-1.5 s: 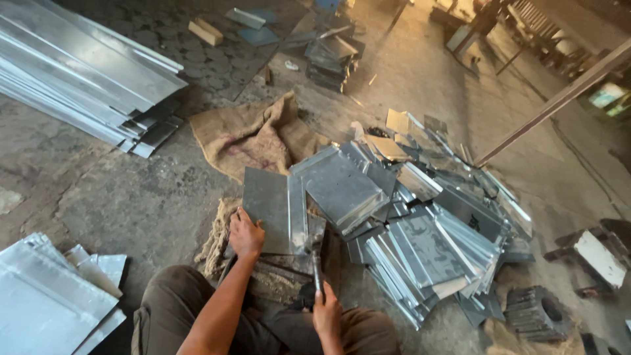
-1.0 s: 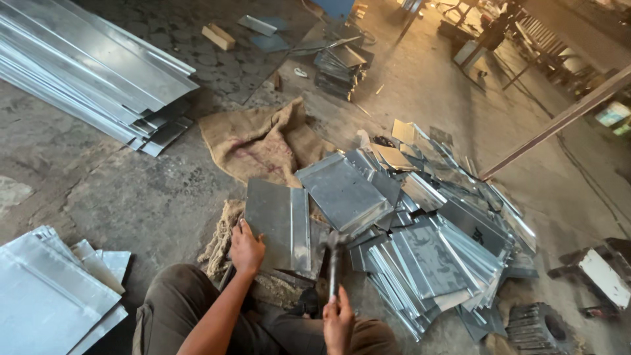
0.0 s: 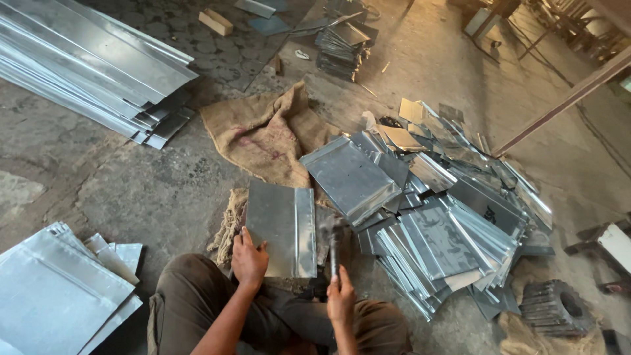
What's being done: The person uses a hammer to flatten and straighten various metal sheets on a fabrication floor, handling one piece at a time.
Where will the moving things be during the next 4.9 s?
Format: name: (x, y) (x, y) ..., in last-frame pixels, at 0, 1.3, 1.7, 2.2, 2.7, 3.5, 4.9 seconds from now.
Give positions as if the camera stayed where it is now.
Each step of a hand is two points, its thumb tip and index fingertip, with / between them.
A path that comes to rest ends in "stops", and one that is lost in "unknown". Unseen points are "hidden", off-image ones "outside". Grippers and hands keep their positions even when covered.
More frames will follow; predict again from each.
hammer: (334, 252) (363, 289) (363, 287) (373, 268) (392, 251) (354, 234) (346, 235)
plain metal sheet with folded edge: (281, 231) (296, 247) (295, 245) (279, 270) stops
left hand: (264, 243)/(242, 228) (262, 252)/(276, 235) (274, 253)/(259, 252) (264, 266)/(257, 260) (267, 274)/(246, 270) (268, 270)/(247, 270) (265, 267)/(245, 268)
right hand: (334, 276)/(337, 266) (358, 286)/(356, 296) (356, 283)/(355, 296) (368, 286)/(366, 275) (374, 273)/(402, 255) (342, 255)/(357, 236) (345, 259)/(354, 238)

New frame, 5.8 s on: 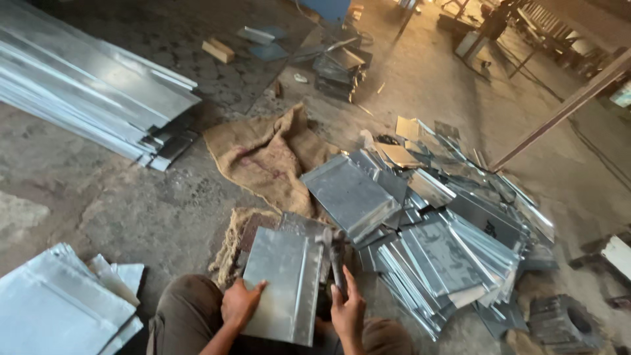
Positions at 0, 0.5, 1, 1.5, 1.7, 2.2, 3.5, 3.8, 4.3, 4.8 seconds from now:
hammer: (337, 266) (339, 266) (350, 262) (323, 265) (370, 250) (334, 256) (336, 244) (332, 253) (320, 260) (326, 265)
plain metal sheet with folded edge: (281, 286) (284, 272) (292, 223) (291, 219) (288, 217) (285, 217) stops
left hand: (265, 281)/(246, 286) (269, 269)/(250, 277) (294, 237)/(284, 219) (292, 235)/(285, 217) (291, 233)/(285, 216) (287, 231)/(280, 215) stops
right hand: (333, 283)/(343, 265) (340, 281)/(348, 275) (348, 279)/(345, 283) (331, 269)/(337, 274) (357, 273)/(354, 276) (327, 270)/(334, 274) (337, 253)/(333, 251) (331, 259)/(329, 256) (323, 271)/(332, 255) (325, 278)/(331, 259)

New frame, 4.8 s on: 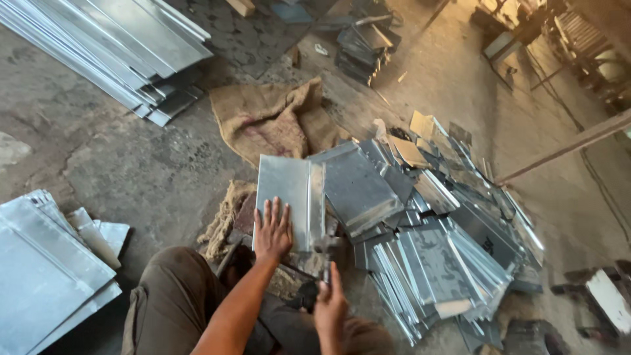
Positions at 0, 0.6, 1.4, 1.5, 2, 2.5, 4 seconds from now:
hammer: (328, 268) (342, 265) (332, 263) (316, 271) (329, 273) (351, 277) (338, 271)
plain metal sheet with folded edge: (290, 204) (292, 215) (291, 215) (291, 213) (288, 217) (292, 229) (285, 228)
left hand: (290, 224)/(286, 205) (291, 231)/(287, 210) (290, 230)/(286, 210) (290, 231)/(286, 211) (286, 231)/(281, 211) (287, 243)/(246, 225) (276, 245)/(239, 234)
right hand: (325, 282)/(336, 263) (338, 284)/(348, 265) (326, 282)/(337, 263) (321, 283)/(329, 264) (329, 289)/(341, 271) (348, 291)/(358, 275) (337, 285)/(344, 267)

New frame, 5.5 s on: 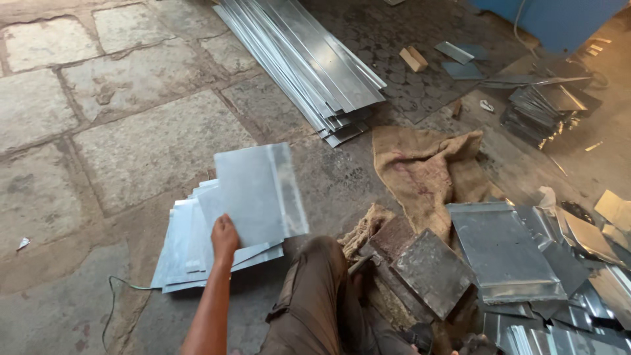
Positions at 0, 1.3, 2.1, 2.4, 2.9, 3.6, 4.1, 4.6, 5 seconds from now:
mottled metal sheet with folded edge: outside outside outside outside outside outside outside (480, 341) (480, 350)
dark ridged metal sheet: hidden hidden outside outside (524, 354) (502, 326) (499, 335) stops
left hand: (229, 215)/(229, 219) (384, 352)/(382, 346) outside/(394, 348) (384, 354)/(390, 343) outside/(391, 343) outside/(405, 348) outside/(404, 350) outside/(402, 344) outside/(399, 346)
right hand: (431, 322)/(446, 321) (390, 345)/(404, 336) outside outside outside outside (537, 353)/outside (476, 349)/(467, 354) outside

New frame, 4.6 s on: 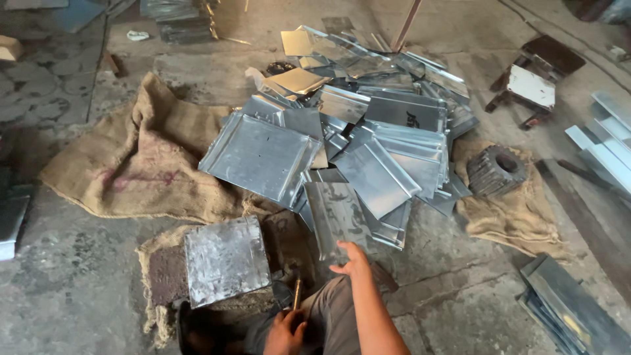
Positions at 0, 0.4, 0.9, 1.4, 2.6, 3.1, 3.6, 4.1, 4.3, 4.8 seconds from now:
hammer: (297, 294) (299, 301) (299, 297) (300, 298) (287, 352) (295, 317) (328, 324) (310, 280) (308, 272) (260, 295)
mottled metal sheet with folded edge: (338, 219) (343, 225) (338, 222) (342, 221) (228, 300) (231, 299) (230, 299) (232, 298) (229, 301) (228, 302)
left hand: (307, 323)/(301, 306) (307, 328)/(301, 309) (306, 328)/(301, 313) (308, 329)/(302, 313) (198, 336)/(179, 332) (205, 321)/(193, 325) (205, 321)/(193, 322) (206, 322)/(194, 324) (204, 323)/(187, 326) (202, 324)/(185, 328)
right hand: (338, 239)/(338, 244) (357, 237)/(361, 243) (351, 247)/(353, 251) (355, 249)/(363, 259) (314, 243)/(315, 238) (289, 305)/(302, 299) (319, 285)/(322, 290) (316, 276)/(317, 289) (315, 280)/(318, 294) (286, 296)/(299, 305)

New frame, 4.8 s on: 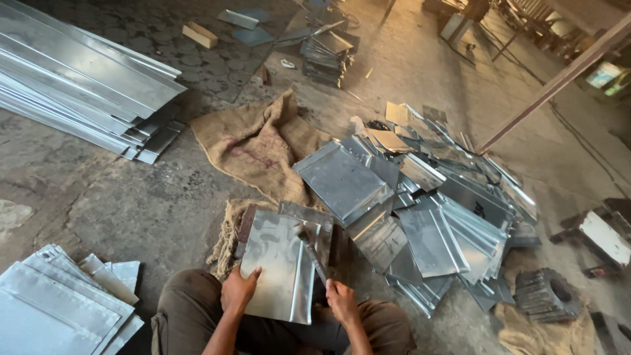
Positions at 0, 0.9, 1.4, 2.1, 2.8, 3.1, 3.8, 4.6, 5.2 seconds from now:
hammer: (315, 259) (448, 240) (412, 230) (356, 227) (351, 240) (445, 224) (409, 229) (426, 235) (364, 230)
mottled metal sheet with folded edge: (278, 265) (280, 267) (281, 269) (275, 265) (277, 269) (276, 262) (281, 255) (277, 247) (276, 235)
left hand: (260, 267)/(242, 268) (258, 268)/(240, 270) (258, 269)/(241, 276) (255, 270)/(239, 274) (257, 269)/(240, 272) (256, 267)/(241, 274) (261, 260)/(247, 268) (259, 252)/(245, 263) (260, 242)/(246, 253)
right hand: (325, 279)/(330, 293) (435, 257)/(418, 231) (409, 250)/(396, 252) (356, 250)/(350, 260) (348, 255)/(349, 261) (424, 246)/(411, 234) (398, 258)/(387, 249) (408, 254)/(397, 249) (362, 256)/(356, 263)

